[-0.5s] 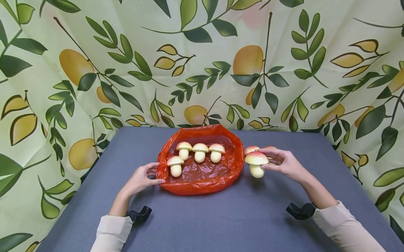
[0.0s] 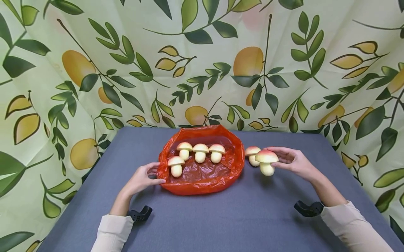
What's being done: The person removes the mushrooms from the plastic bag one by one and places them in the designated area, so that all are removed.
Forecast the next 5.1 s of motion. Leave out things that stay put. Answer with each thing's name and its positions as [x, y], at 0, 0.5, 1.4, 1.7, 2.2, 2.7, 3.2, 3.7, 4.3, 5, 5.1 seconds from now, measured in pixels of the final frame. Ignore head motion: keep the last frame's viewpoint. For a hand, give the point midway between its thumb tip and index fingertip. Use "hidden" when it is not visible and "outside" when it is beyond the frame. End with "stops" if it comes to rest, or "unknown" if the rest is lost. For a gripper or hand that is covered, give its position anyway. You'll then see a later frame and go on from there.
red-capped toy mushroom: [266, 161] [279, 160] [288, 157] [290, 156] [292, 155] [292, 155] [291, 155] stops
right hand: [273, 158] [285, 157] [294, 153] [295, 153] [298, 152] [299, 152] [298, 152] [294, 152] [294, 152] [298, 154] [300, 154]

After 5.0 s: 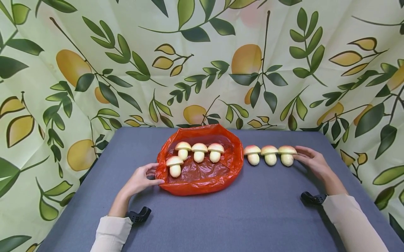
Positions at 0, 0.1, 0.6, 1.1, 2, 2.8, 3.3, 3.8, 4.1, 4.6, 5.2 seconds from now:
right hand: [297, 152] [299, 152] [302, 153] [298, 153] [305, 152] [276, 159] [259, 168] [244, 172] [235, 174] [219, 177] [205, 175]

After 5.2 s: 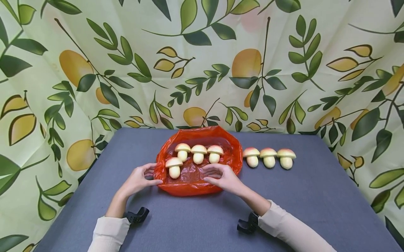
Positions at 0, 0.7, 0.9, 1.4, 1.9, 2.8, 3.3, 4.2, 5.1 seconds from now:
red-capped toy mushroom: [174, 167] [174, 167] [174, 167] [174, 167] [174, 167] [173, 169] [173, 170] [179, 169] [189, 168]
right hand: [204, 176] [191, 171] [188, 170] [183, 165] [176, 160] [176, 165] [177, 167] [183, 165] [195, 164]

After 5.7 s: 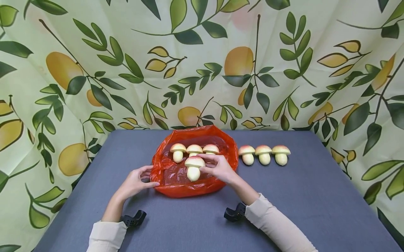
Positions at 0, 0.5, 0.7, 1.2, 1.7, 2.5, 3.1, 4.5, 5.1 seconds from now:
red-capped toy mushroom: [194, 167] [204, 166] [205, 166] [211, 165] [217, 165] [227, 167] [236, 170] [249, 176] [252, 175]
right hand: [200, 163] [209, 162] [211, 162] [218, 161] [223, 161] [234, 163] [244, 167] [255, 172] [258, 171]

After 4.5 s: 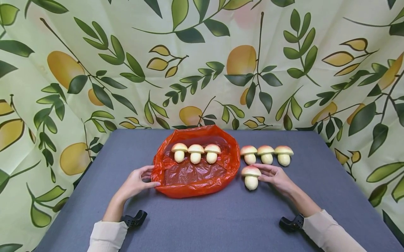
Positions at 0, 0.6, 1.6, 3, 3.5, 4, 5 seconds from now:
right hand: [257, 173] [260, 172] [259, 172] [266, 168] [266, 165] [252, 165] [225, 162]

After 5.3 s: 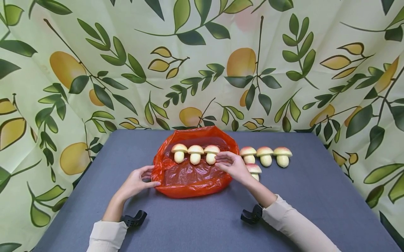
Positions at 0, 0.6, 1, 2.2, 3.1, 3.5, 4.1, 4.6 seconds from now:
right hand: [218, 161] [214, 152] [213, 146] [215, 149] stops

